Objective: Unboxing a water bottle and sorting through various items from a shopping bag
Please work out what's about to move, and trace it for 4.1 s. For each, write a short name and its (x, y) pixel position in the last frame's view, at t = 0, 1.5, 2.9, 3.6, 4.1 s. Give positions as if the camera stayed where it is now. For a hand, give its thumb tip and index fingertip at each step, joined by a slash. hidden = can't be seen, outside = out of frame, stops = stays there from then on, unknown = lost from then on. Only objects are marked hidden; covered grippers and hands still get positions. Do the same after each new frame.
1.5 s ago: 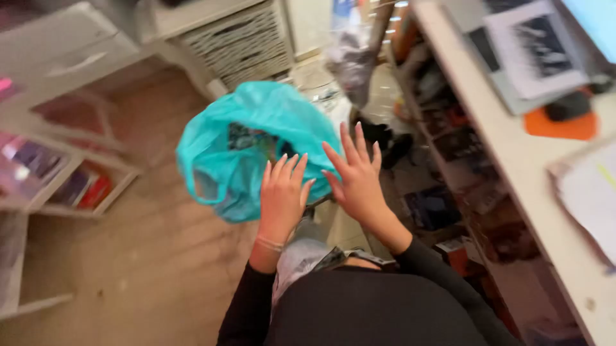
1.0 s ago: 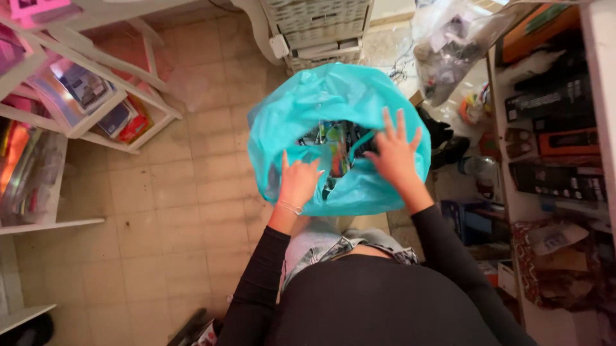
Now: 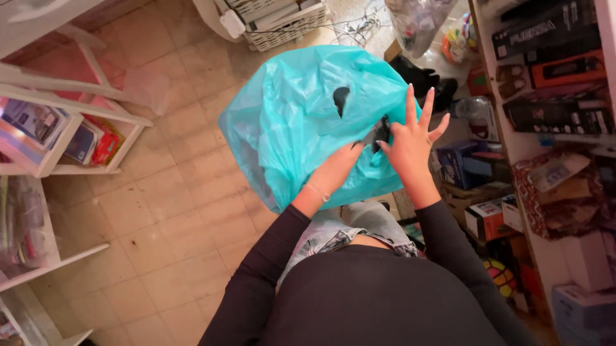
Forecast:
turquoise plastic shopping bag: (318, 125) (325, 123) (338, 153) (325, 160) (326, 162)
black and orange sports bottle box: (378, 135) (374, 142) (381, 95) (333, 73) (260, 170)
left hand: (352, 155)/(364, 144) (368, 120)/(387, 120) (371, 135)/(357, 83) (342, 129)/(330, 110) (280, 203)/(260, 195)
right hand: (381, 144)/(395, 133) (391, 190)/(397, 131) (433, 173)/(441, 165) (418, 150)/(423, 152) (379, 158)/(383, 158)

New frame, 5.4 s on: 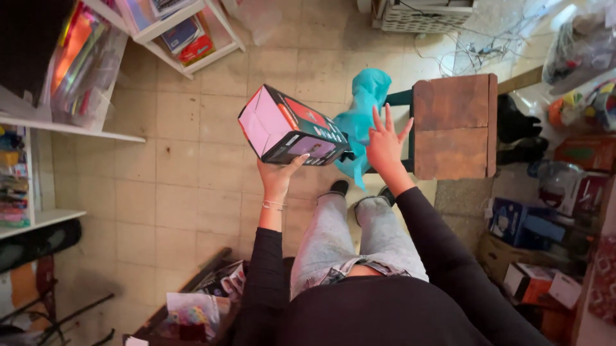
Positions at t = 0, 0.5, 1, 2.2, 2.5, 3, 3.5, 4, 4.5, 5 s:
turquoise plastic shopping bag: (362, 123) (331, 162) (331, 162) hidden hidden hidden hidden hidden hidden hidden
black and orange sports bottle box: (294, 130) (358, 106) (583, 164) outside outside outside outside outside outside outside
left hand: (310, 156)/(273, 137) (359, 143)/(344, 116) (507, 171)/(529, 140) outside outside outside outside unknown
right hand: (366, 135)/(370, 130) (379, 167)/(410, 109) (560, 250)/outside outside outside outside outside outside outside outside

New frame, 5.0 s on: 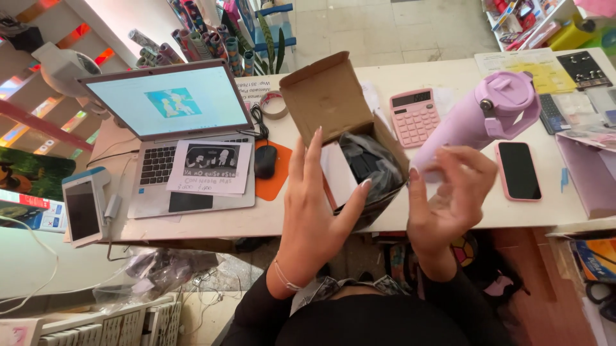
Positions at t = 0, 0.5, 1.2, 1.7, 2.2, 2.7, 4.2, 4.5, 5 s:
black and orange sports bottle box: (356, 173) (351, 172) (367, 176) (360, 181) (359, 179) (361, 190) (359, 196) (358, 215) (367, 222)
dark navy water bottle: (366, 165) (348, 175) (364, 178) (360, 181) (354, 186) (354, 189) (348, 188) (359, 194) (361, 186)
clear plastic wrapper: (380, 173) (346, 177) (371, 176) (368, 178) (356, 191) (356, 191) (356, 186) (363, 188) (369, 175)
left hand: (365, 185)/(318, 131) (314, 165)/(341, 138) (346, 185)/(346, 129) (359, 222)/(333, 126) (361, 220)/(345, 136) (380, 218)/(345, 123) (367, 235)/(355, 144) (363, 233)/(358, 147) (370, 227)/(338, 126)
right hand: (418, 164)/(436, 152) (379, 182)/(359, 165) (421, 165)/(403, 144) (382, 177)/(388, 149) (385, 212)/(348, 168) (366, 210)/(335, 160) (371, 190)/(376, 193) (375, 165)/(400, 191) (387, 141)/(421, 166)

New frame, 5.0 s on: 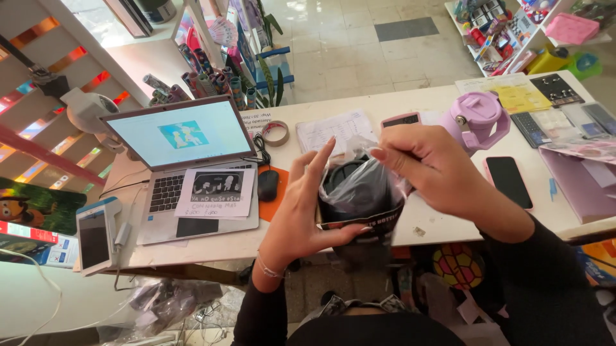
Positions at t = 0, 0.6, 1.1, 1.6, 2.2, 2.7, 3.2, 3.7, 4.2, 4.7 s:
black and orange sports bottle box: (362, 223) (364, 217) (363, 208) (367, 201) (353, 212) (361, 247) (360, 245) (343, 214) (307, 157) (347, 122)
dark navy water bottle: (354, 190) (345, 182) (363, 188) (366, 179) (344, 171) (379, 179) (378, 161) (451, 113) (453, 148) (383, 179)
clear plastic wrapper: (361, 181) (355, 170) (371, 182) (366, 164) (343, 146) (393, 153) (385, 141) (484, 76) (477, 117) (387, 165)
left hand: (365, 228)/(331, 141) (345, 198)/(335, 146) (372, 182)/(372, 170) (358, 165)/(359, 181) (292, 130)/(315, 154) (371, 150)/(387, 153) (389, 235)/(334, 149) (371, 225)/(346, 139) (318, 161)/(274, 100) (356, 127)/(340, 73)
right hand: (373, 150)/(405, 170) (379, 133)/(386, 173) (382, 155)/(390, 188) (349, 200)/(376, 162) (323, 228)/(376, 180) (337, 211)/(398, 153) (355, 197)/(396, 135) (436, 121)/(495, 75) (419, 163)/(526, 128) (362, 191)/(410, 165)

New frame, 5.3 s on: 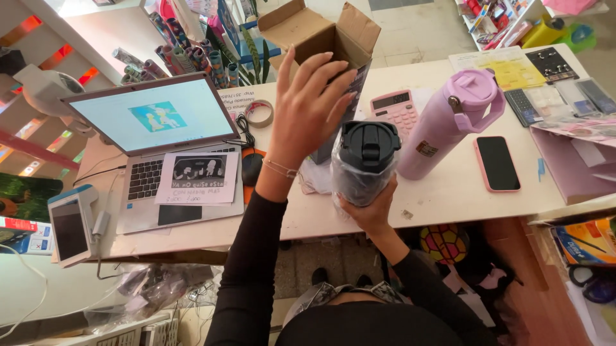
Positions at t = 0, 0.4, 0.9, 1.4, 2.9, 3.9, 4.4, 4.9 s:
black and orange sports bottle box: (332, 77) (323, 84) (323, 84) (323, 84) (323, 84) (240, 199) outside outside
dark navy water bottle: (366, 165) (372, 159) (372, 164) (422, 138) (376, 165) stops
clear plastic wrapper: (362, 181) (374, 186) (355, 206) (339, 217) (376, 184) (240, 200) outside outside
left hand: (353, 91)/(354, 73) (382, 173)/(348, 114) (369, 213)/(347, 175) (325, 194)/(331, 185) (329, 146)/(350, 131) (237, 238)/(235, 236) outside/(200, 335) outside
right hand: (341, 197)/(390, 168) (372, 213)/(437, 144) (351, 198)/(388, 159) (376, 187)/(404, 155) (379, 195)/(369, 179) (258, 247)/(261, 225) outside/(352, 308) outside

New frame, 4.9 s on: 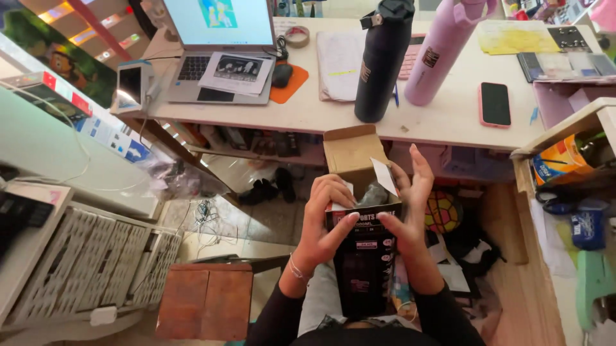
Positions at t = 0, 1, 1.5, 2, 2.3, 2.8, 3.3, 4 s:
black and orange sports bottle box: (364, 235) (406, 285) (389, 265) (384, 268) (390, 265) (371, 259) (363, 260) (329, 178)
left hand: (359, 218)/(352, 208) (393, 308)/(358, 206) (367, 257)/(362, 207) (364, 246)/(362, 217) (358, 269)/(374, 227) (364, 275)/(352, 250) (363, 287)/(344, 263) (322, 188)/(298, 161)
right hand: (379, 220)/(415, 155) (456, 256)/(416, 242) (419, 247)/(405, 231) (399, 246)/(395, 227) (430, 260)/(399, 242) (360, 306)/(373, 255) (379, 299)/(376, 253) (328, 213)/(362, 169)

